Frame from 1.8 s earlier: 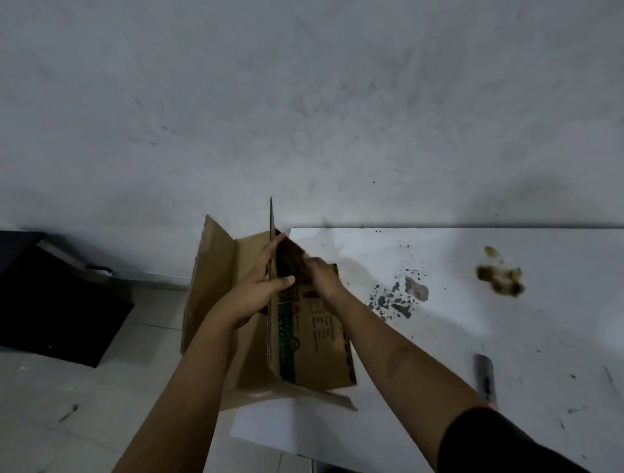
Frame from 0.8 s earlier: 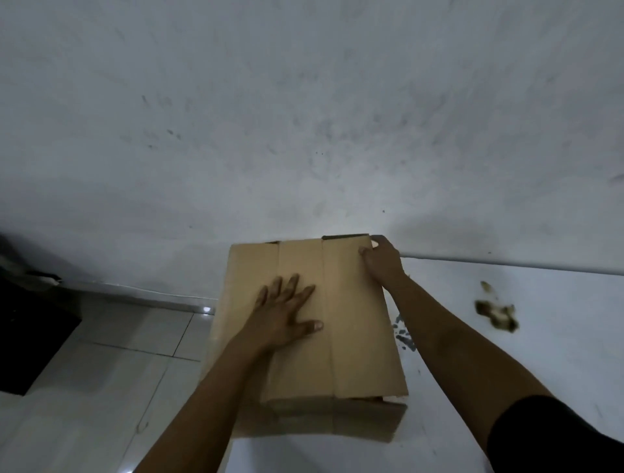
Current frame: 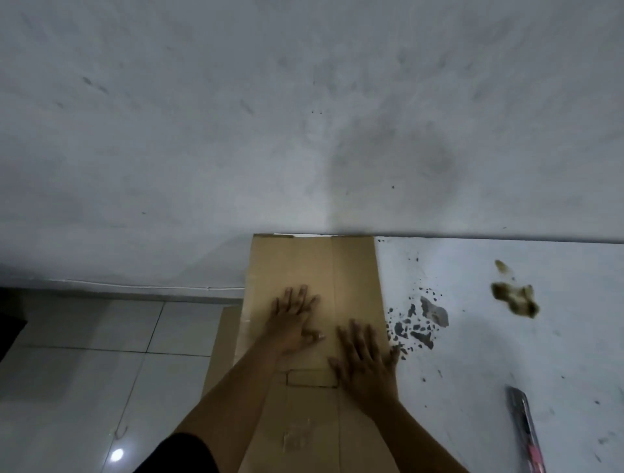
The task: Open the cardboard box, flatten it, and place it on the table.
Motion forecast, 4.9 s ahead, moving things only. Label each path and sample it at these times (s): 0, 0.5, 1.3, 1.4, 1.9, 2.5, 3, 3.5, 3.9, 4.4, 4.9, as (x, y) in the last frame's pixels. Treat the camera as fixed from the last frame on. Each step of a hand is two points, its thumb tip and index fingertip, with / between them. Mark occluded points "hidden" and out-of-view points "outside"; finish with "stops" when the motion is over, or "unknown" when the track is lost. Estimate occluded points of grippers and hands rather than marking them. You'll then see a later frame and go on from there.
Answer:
cardboard box with printed inside: (314, 366) (315, 375) (317, 376) (317, 377) (329, 393) (457, 388) (611, 374) outside outside outside outside
left hand: (324, 332)/(316, 294) (326, 330)/(315, 295) (285, 348)/(247, 323) (286, 347)/(243, 323) (276, 349)/(262, 335) (407, 333)/(390, 313) (558, 334)/(533, 316) (606, 355)/(563, 330) (613, 363)/(579, 319) (606, 359)/(585, 316) (583, 354)/(570, 328)
right hand: (332, 360)/(343, 327) (337, 340)/(351, 311) (341, 344)/(383, 329) (345, 338)/(393, 331) (387, 345)/(407, 350) (562, 360)/(576, 379) outside outside outside outside outside

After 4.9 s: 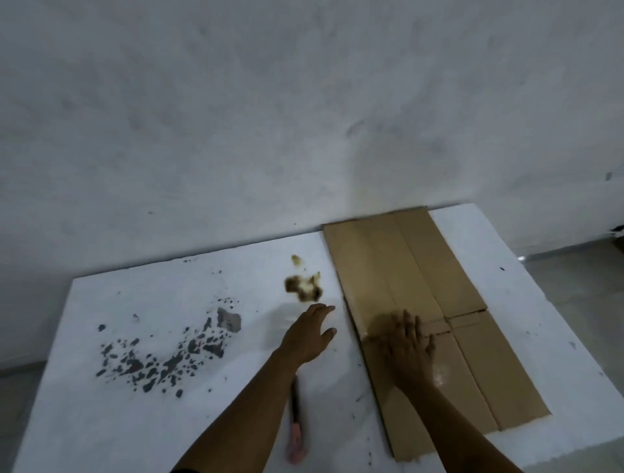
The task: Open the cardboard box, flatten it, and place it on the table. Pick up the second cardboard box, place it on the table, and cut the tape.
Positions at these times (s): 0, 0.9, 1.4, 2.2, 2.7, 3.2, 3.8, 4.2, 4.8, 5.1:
cardboard box with printed inside: (421, 325) (366, 353) stops
taped brown cardboard box: (22, 433) (22, 433) (22, 433) (75, 417) (77, 420) outside outside outside (55, 425) (79, 420)
left hand: (334, 327)/(332, 304) (1, 472)/(4, 449) outside (35, 441)/(36, 433) (47, 434)/(47, 435) outside outside outside outside (12, 435)/(14, 428)
right hand: (383, 337)/(399, 315) (36, 444)/(52, 426) outside (93, 414)/(116, 413) (92, 420)/(124, 411) outside/(29, 428) outside outside/(9, 397) (103, 417)/(151, 381) (130, 418)/(169, 364)

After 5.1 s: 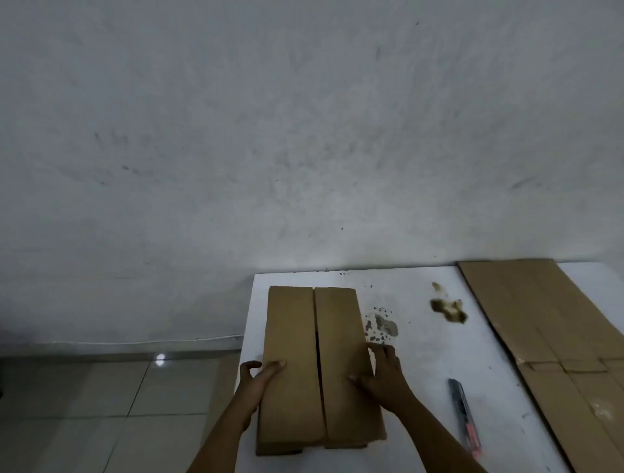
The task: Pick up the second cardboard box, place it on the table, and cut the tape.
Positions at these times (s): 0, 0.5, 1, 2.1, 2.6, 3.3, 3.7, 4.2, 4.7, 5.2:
taped brown cardboard box: (319, 367) (308, 335) (323, 319) (363, 337) (364, 338) (366, 339) (365, 334) (363, 340) stops
pink and grey utility knife: (465, 417) (465, 417) (465, 417) hidden hidden (469, 375) (392, 306) (363, 300) (358, 297) (357, 306)
left hand: (288, 362)/(266, 365) (298, 312)/(266, 303) (318, 306)/(300, 294) (355, 349)/(338, 326) (360, 353)/(341, 325) (364, 357)/(348, 323) (357, 324)/(333, 287) (357, 334)/(327, 296) (360, 335)/(329, 291) (353, 315)/(329, 291)
right hand: (349, 376)/(368, 343) (311, 326)/(320, 304) (344, 302)/(333, 316) (390, 336)/(397, 334) (442, 371)/(452, 382) (458, 378)/(460, 390) (394, 307)/(391, 321) (365, 303)/(370, 306) (359, 296)/(365, 288) (356, 309)/(365, 293)

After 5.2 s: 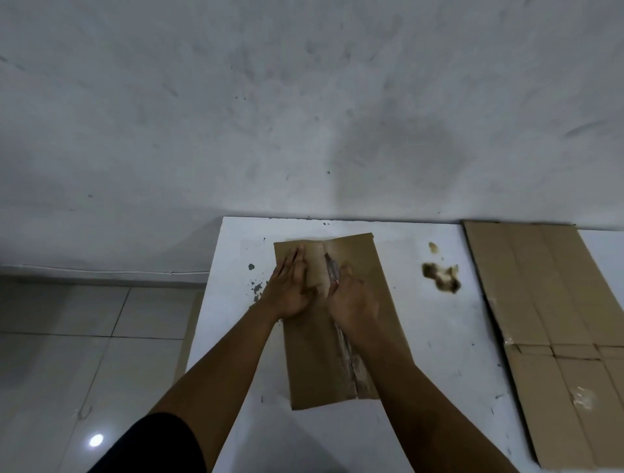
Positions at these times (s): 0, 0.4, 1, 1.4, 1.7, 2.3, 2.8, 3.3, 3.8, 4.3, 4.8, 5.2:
taped brown cardboard box: (336, 319) (337, 319) (336, 319) (337, 318) (338, 317) (338, 306) stops
pink and grey utility knife: (333, 274) (332, 261) (332, 269) (334, 286) (337, 296) (339, 300) (344, 325) (354, 360) (355, 368) (345, 338) (352, 368) (359, 397)
left hand: (326, 286)/(304, 250) (325, 287)/(300, 247) (322, 288)/(300, 249) (323, 286)/(300, 247) (321, 282)/(308, 263) (320, 290)/(314, 268) (314, 294)/(312, 274) stops
right hand: (331, 280)/(345, 260) (334, 270)/(343, 250) (336, 275)/(337, 264) (337, 287)/(340, 281) (340, 305)/(346, 293) (341, 309)/(347, 297) (345, 330)/(349, 322) (356, 368)/(361, 360) (359, 380)/(364, 373) (349, 341)/(354, 340) (356, 376)/(362, 376) (365, 408)/(371, 407)

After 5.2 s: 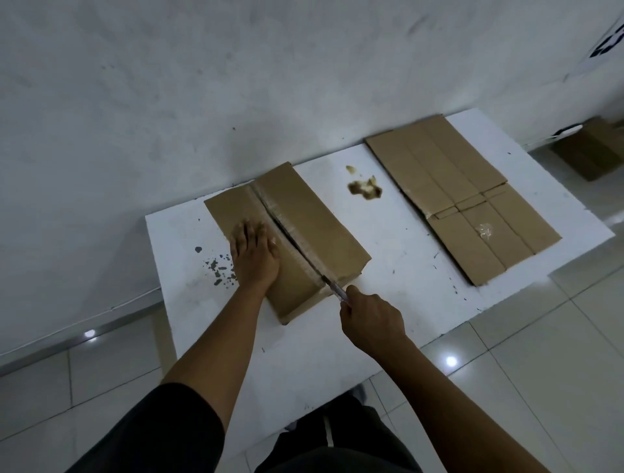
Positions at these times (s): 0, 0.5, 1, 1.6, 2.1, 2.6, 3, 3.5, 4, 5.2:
pink and grey utility knife: (339, 293) (343, 294) (345, 294) (349, 295) (343, 298) (341, 297) (341, 301) (367, 301) (363, 297) (336, 317)
left hand: (270, 240)/(260, 224) (314, 264)/(300, 254) (320, 301)/(311, 264) (326, 275)/(323, 271) (323, 274)/(323, 272) (322, 271)/(320, 269) (318, 273)/(317, 270) (334, 271)/(331, 248) (345, 256)/(343, 239) (337, 257)/(343, 240)
right hand: (346, 296)/(351, 296) (349, 300)/(352, 297) (350, 297)/(354, 298) (351, 305)/(352, 317) (343, 305)/(345, 323) (341, 304)/(341, 321) (341, 310)/(343, 327) (367, 312)/(364, 329) (361, 304)/(358, 322) (337, 329)/(331, 343)

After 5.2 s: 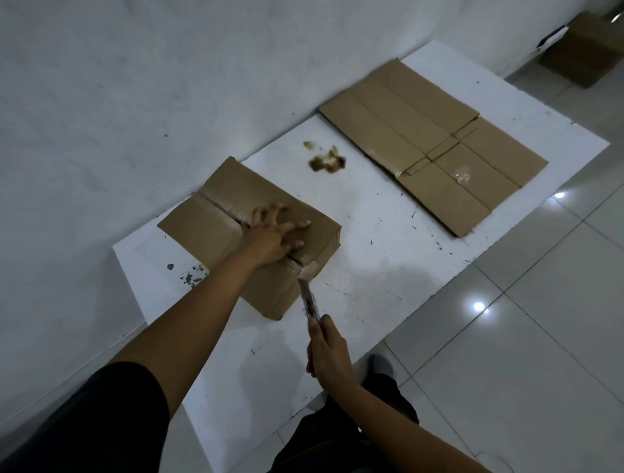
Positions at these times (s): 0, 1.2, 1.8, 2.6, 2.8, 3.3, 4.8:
taped brown cardboard box: (255, 235) (261, 236) (296, 242) (254, 233) (261, 233) (267, 231) (267, 221)
pink and grey utility knife: (310, 305) (316, 279) (339, 271) (312, 211) (335, 218) (337, 223) (343, 231)
left hand: (302, 243)/(306, 224) (210, 239)/(173, 221) (236, 253)/(209, 255) (244, 270)/(221, 289) (267, 269)/(249, 292) (304, 265)/(298, 246) (318, 260)/(302, 232)
right hand: (312, 318)/(310, 333) (318, 268)/(318, 272) (341, 265)/(335, 271) (309, 203)/(315, 227) (334, 212)/(333, 237) (339, 213)/(329, 222) (352, 232)/(361, 235)

